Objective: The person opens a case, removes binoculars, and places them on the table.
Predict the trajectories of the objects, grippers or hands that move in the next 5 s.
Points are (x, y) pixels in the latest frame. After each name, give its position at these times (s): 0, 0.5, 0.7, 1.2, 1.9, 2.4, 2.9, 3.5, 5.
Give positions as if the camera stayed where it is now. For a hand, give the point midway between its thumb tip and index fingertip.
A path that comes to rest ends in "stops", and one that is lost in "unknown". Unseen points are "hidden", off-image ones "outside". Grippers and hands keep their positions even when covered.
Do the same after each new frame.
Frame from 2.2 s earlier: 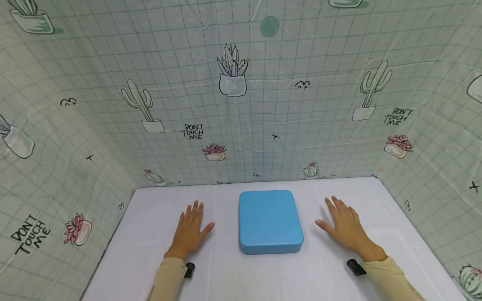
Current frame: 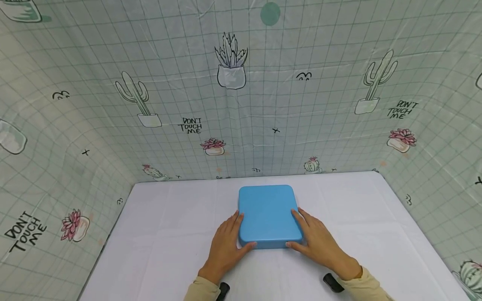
blue square case lid: (269, 212) (269, 213) (269, 213) (269, 212) (269, 213) (269, 212) (270, 211) (277, 209) (326, 212)
left hand: (251, 226) (248, 221) (246, 220) (242, 219) (241, 217) (242, 217) (243, 218) (249, 214) (295, 218)
right hand: (291, 224) (294, 217) (296, 215) (297, 214) (297, 212) (297, 212) (297, 213) (308, 211) (356, 215)

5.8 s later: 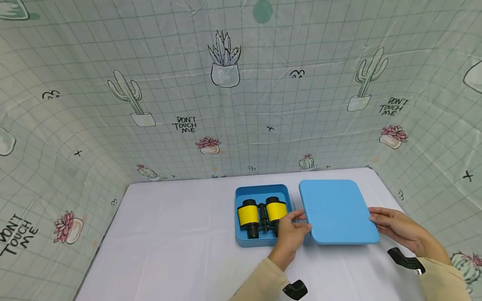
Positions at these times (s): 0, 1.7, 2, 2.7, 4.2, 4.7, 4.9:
blue square case lid: (337, 211) (345, 221) stops
left hand: (309, 217) (321, 234) (324, 235) (336, 242) (243, 210) (236, 221) (239, 225)
right hand: (367, 213) (375, 221) unknown

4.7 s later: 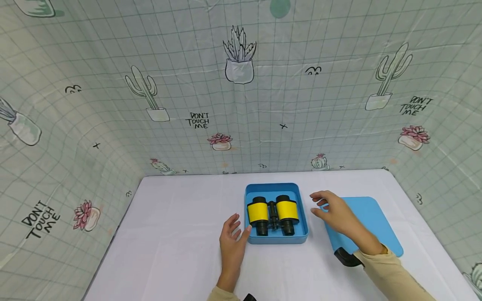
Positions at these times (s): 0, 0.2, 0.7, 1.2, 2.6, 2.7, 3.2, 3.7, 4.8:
yellow and black binoculars: (273, 214) (273, 214) (273, 214) (273, 214) (273, 215) (273, 214) (273, 214) (273, 214) (268, 198)
left hand: (245, 219) (248, 222) (253, 226) stops
right hand: (311, 202) (306, 201) (294, 201) (280, 205) (274, 215) (274, 215) (273, 215) (272, 215) (267, 200)

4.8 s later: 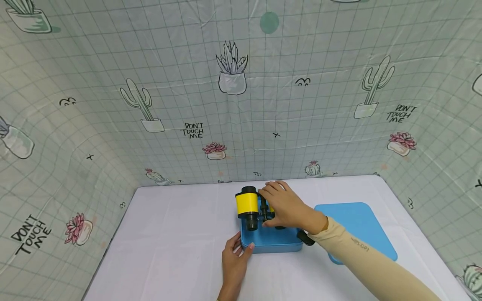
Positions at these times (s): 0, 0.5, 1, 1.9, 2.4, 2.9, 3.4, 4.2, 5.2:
yellow and black binoculars: (263, 206) (252, 200) (237, 201) (214, 210) (208, 213) (207, 216) stops
right hand: (263, 207) (251, 201) (237, 202) (214, 210) (208, 212) (207, 216) (208, 215) (209, 218) (207, 210)

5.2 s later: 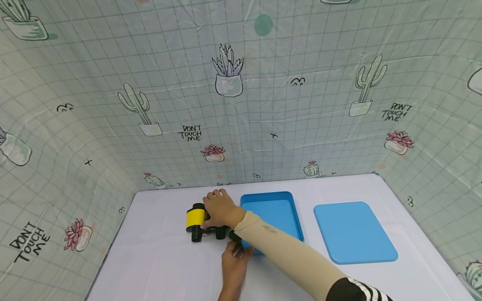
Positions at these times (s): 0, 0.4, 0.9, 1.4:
right hand: (207, 212) (224, 200) (259, 198) unknown

